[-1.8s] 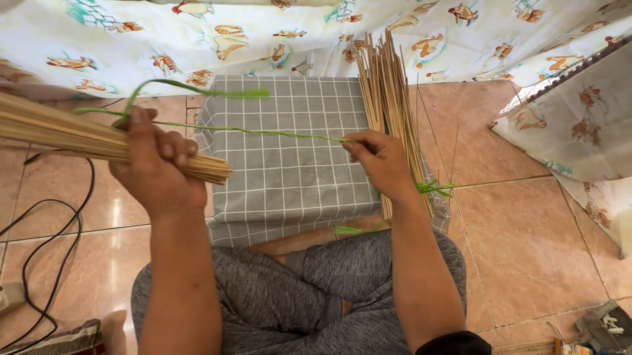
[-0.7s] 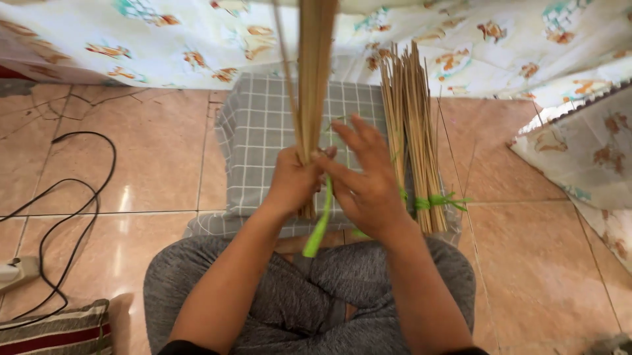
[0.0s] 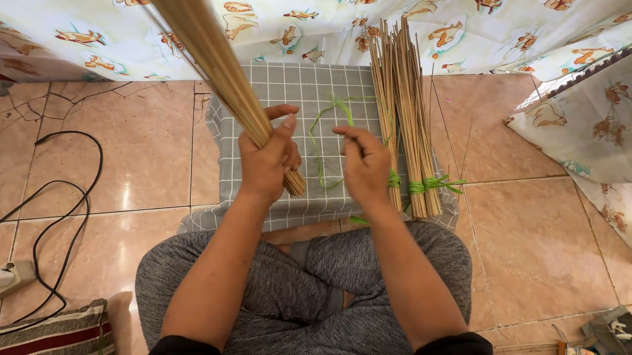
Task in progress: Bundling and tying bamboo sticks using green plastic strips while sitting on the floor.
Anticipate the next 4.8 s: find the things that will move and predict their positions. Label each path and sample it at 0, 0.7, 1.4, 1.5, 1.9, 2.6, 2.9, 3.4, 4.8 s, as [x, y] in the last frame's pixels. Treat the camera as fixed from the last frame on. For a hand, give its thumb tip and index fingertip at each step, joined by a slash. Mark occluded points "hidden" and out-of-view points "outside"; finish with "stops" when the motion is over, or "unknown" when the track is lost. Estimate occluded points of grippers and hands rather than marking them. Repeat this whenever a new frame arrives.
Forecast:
bundle of bamboo sticks: [217, 69] [197, 76] [217, 69] [207, 66] [158, 138] [120, 239] [205, 234] [235, 213] [119, 252]
green plastic strip: [318, 133] [314, 137] [337, 113] [334, 118] [327, 127] [369, 138] [332, 117] [307, 161] [350, 253]
left hand: [288, 119]/[294, 108] [270, 110]/[282, 135] [308, 126]/[320, 155] [312, 130]/[315, 160] [301, 195]/[290, 144] [278, 232]/[262, 226] [309, 228]/[302, 202] [313, 218]/[311, 175] [304, 254]/[303, 258]
right hand: [348, 141]/[331, 132] [303, 158]/[301, 160] [301, 181]/[305, 173] [303, 184]/[308, 176] [311, 189]/[317, 176] [369, 156]/[359, 112] [336, 159]/[334, 145] [320, 185]/[327, 154] [363, 166]/[357, 168]

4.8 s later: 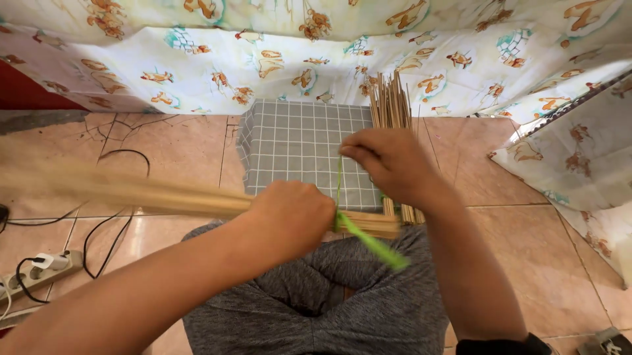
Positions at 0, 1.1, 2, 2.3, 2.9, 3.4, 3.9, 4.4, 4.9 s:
bundle of bamboo sticks: [188, 199] [220, 222] [241, 221] [188, 204] [225, 234] [304, 278] [305, 249] [297, 241] [298, 239]
green plastic strip: [341, 217] [339, 217] [352, 215] [338, 230] [336, 217] [341, 216] [332, 186] [320, 175] [326, 170]
left hand: [308, 218]/[307, 222] [332, 236]/[307, 221] [322, 217]/[313, 215] [307, 219]/[303, 224] [335, 233]/[321, 209] [357, 234]/[349, 221] [321, 182]/[326, 172] [309, 165]/[313, 164] [327, 172]/[323, 161]
right hand: [349, 151]/[345, 154] [336, 223]/[325, 225] [342, 198]/[325, 199] [372, 199]/[365, 198] [347, 230]/[350, 238] [352, 208]/[354, 223] [340, 166]/[336, 182] [333, 173]/[330, 169] [330, 173]/[328, 168]

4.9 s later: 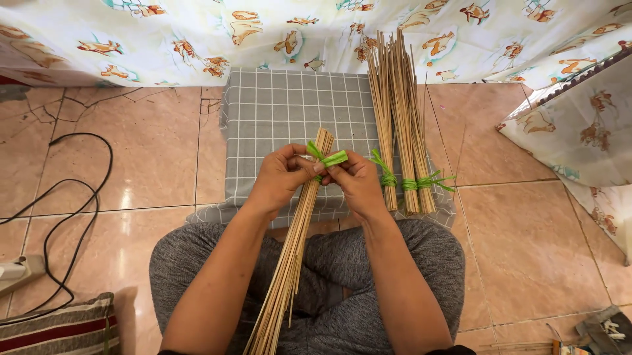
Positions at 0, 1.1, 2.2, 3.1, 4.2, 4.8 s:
bundle of bamboo sticks: [293, 247] [296, 251] [298, 251] [313, 249] [405, 120] [388, 131]
green plastic strip: [322, 163] [325, 176] [327, 179] [341, 166] [407, 175] [399, 179]
left hand: [324, 168]/[319, 152] [335, 174]/[330, 177] [321, 156]/[315, 159] [300, 184]/[286, 148] [251, 208]/[229, 181] [248, 202]/[228, 183]
right hand: [327, 165]/[325, 158] [336, 149]/[339, 144] [342, 179]/[344, 189] [341, 187]/[333, 192] [402, 179]/[417, 158] [388, 188]/[404, 169]

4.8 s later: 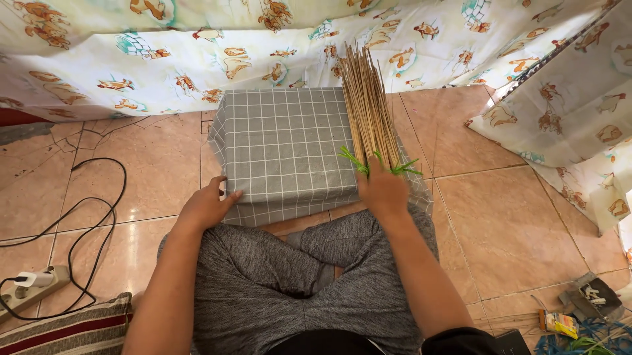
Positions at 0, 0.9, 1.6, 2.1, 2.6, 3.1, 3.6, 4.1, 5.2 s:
bundle of bamboo sticks: [357, 126] [291, 152] [242, 92] [244, 119] [248, 116] [247, 123] [198, 121] [229, 118] [247, 147]
green plastic strip: [360, 168] [319, 197] [285, 170] [291, 176] [289, 178] [292, 178] [276, 175] [296, 203] [306, 114]
left hand: [240, 193]/[222, 181] [282, 166]/[304, 167] [258, 120]/[262, 109] [276, 141]/[270, 137] [280, 142]/[273, 142] [270, 143]/[271, 141] [226, 123]/[237, 143] [260, 132]/[270, 155] [257, 152]/[255, 161]
right hand: [360, 173]/[372, 157] [335, 213]/[318, 199] [297, 170]/[293, 163] [304, 173]/[302, 171] [299, 176]/[295, 172] [307, 166]/[309, 165] [353, 139]/[320, 135] [275, 194]/[271, 186] [313, 166]/[316, 156]

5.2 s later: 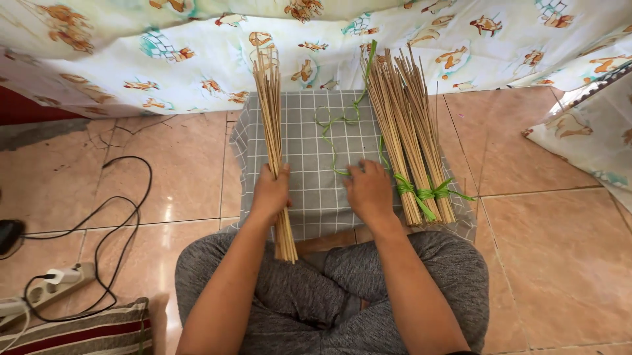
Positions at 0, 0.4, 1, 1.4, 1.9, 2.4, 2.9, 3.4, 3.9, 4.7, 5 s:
bundle of bamboo sticks: [275, 158] [271, 150] [258, 143] [252, 134] [246, 134] [247, 131] [249, 146] stops
bundle of bamboo sticks: [427, 141] [427, 141] [427, 141] [427, 141] [427, 141] [427, 141] [427, 141] [426, 138] [465, 145] [268, 140] [247, 130]
green plastic strip: [441, 191] [441, 191] [441, 191] [441, 191] [441, 191] [441, 191] [441, 191] [462, 210] [488, 234] [324, 207] [315, 208]
left hand: [284, 166]/[282, 174] [272, 160]/[258, 161] [281, 163]/[257, 153] [292, 165]/[263, 144] [300, 170]/[272, 145] [297, 169]/[275, 144] [291, 163]/[276, 146] [291, 163]/[269, 142] [294, 164]/[284, 139] [306, 170]/[302, 180] [305, 175]/[301, 174]
right hand: [345, 181]/[349, 169] [355, 185]/[358, 180] [339, 187]/[349, 157] [319, 197]/[324, 176] [320, 197]/[324, 178] [321, 201]/[320, 184] [363, 178]/[369, 163] [437, 190]/[448, 173] [470, 233]/[493, 214] [326, 200]/[319, 190] [320, 221]/[316, 199]

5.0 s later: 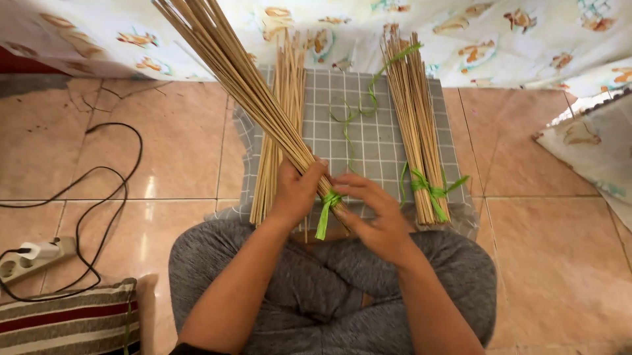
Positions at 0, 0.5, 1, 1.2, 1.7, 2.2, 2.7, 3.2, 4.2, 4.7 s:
bundle of bamboo sticks: [278, 138] [278, 138] [278, 138] [278, 138] [278, 138] [278, 138] [278, 138] [278, 138] [316, 155] [300, 129]
bundle of bamboo sticks: [257, 104] [288, 110] [295, 118] [297, 121] [240, 117] [185, 103] [289, 150] [292, 129] [301, 129] [302, 122]
green plastic strip: [331, 200] [321, 203] [326, 203] [341, 209] [342, 208] [374, 215] [382, 140] [373, 135] stops
left hand: [323, 162]/[317, 160] [324, 162]/[325, 172] [328, 160]/[324, 160] [334, 164]/[326, 158] [306, 147]/[304, 179] [209, 125]/[237, 137] [281, 176]/[304, 180] [299, 145]/[284, 146] [308, 138]/[274, 117] [318, 142]/[278, 114]
right hand: [335, 214]/[334, 190] [333, 204]/[330, 206] [340, 203]/[341, 218] [385, 204]/[370, 222] [390, 168]/[351, 175] [357, 214]/[356, 207] [393, 161]/[423, 125] [409, 150]/[428, 128] [393, 160]/[397, 146] [496, 160]/[501, 153]

